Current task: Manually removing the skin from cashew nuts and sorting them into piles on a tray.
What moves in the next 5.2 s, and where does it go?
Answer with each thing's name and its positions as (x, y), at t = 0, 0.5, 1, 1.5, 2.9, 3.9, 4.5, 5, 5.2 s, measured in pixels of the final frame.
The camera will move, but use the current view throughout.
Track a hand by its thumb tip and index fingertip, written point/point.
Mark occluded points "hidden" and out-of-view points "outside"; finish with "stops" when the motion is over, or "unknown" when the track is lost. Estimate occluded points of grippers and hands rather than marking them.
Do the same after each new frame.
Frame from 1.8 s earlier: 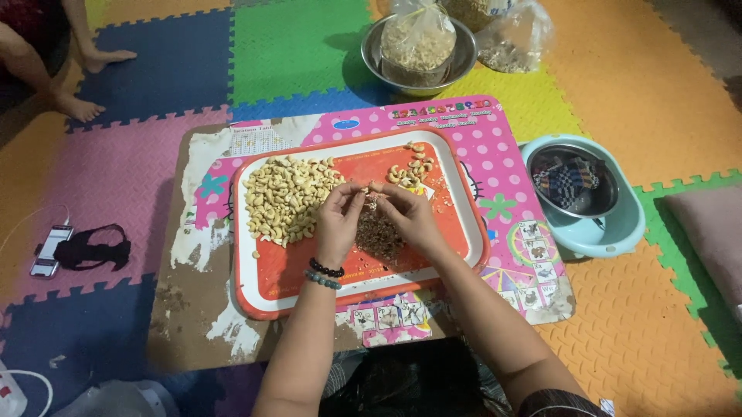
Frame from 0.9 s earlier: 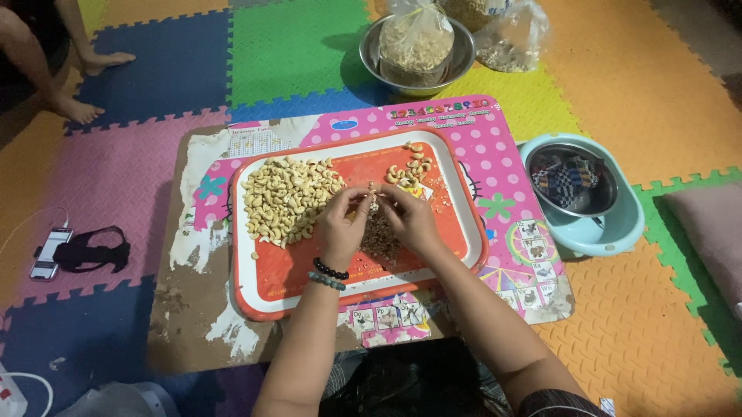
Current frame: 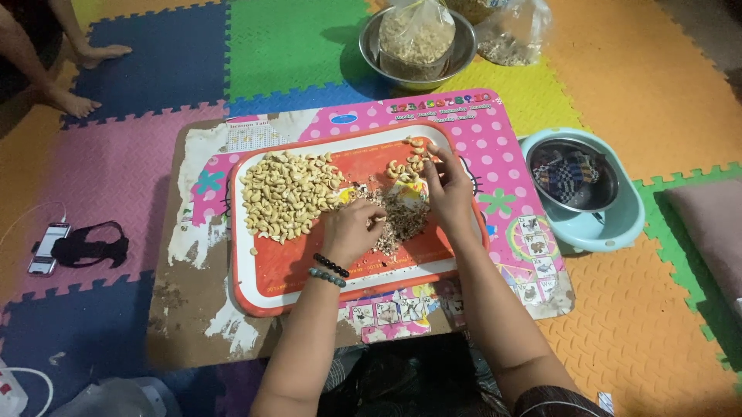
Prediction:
cashew nut: (378, 219) (368, 195) hidden hidden hidden hidden hidden hidden hidden
cashew nut: hidden hidden hidden (388, 189) (367, 191) stops
left hand: (383, 224)/(384, 217) (363, 195)/(367, 189) (316, 183)/(304, 171) (367, 201)/(365, 186) (365, 195)/(363, 187) (365, 194)/(363, 185) (366, 195)/(364, 187) (369, 201)/(360, 184) (368, 202)/(362, 188)
right hand: (429, 163)/(430, 144) (385, 193)/(392, 155) (422, 181)/(430, 142) (390, 198)/(387, 167) (380, 198)/(373, 193) (376, 203)/(375, 186) (381, 202)/(374, 195) (379, 200)/(376, 186) (378, 204)/(377, 189)

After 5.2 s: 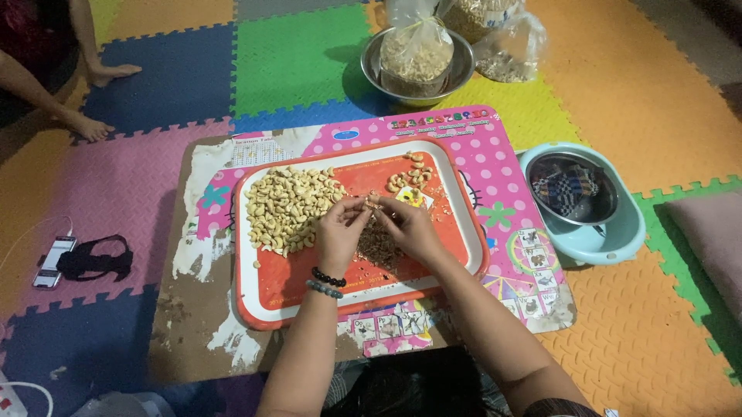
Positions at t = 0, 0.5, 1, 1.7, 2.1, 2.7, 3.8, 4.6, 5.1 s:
cashew nut: (371, 202) (372, 203) (327, 195) hidden hidden hidden hidden hidden hidden
cashew nut: hidden hidden hidden (386, 206) (375, 204) (370, 201) (370, 200) (373, 200) (341, 206)
left hand: (367, 213)/(362, 200) (371, 209)/(364, 201) (339, 200)/(322, 185) (374, 214)/(374, 197) (369, 208)/(370, 201) (366, 208)/(365, 199) (365, 203)/(366, 197) (369, 206)/(369, 200) (343, 204)/(342, 192)
right hand: (377, 216)/(376, 201) (378, 208)/(375, 197) (427, 185)/(432, 161) (386, 212)/(393, 178) (397, 192)/(390, 169) (378, 208)/(373, 191) (375, 208)/(373, 194) (377, 205)/(374, 193) (348, 213)/(340, 197)

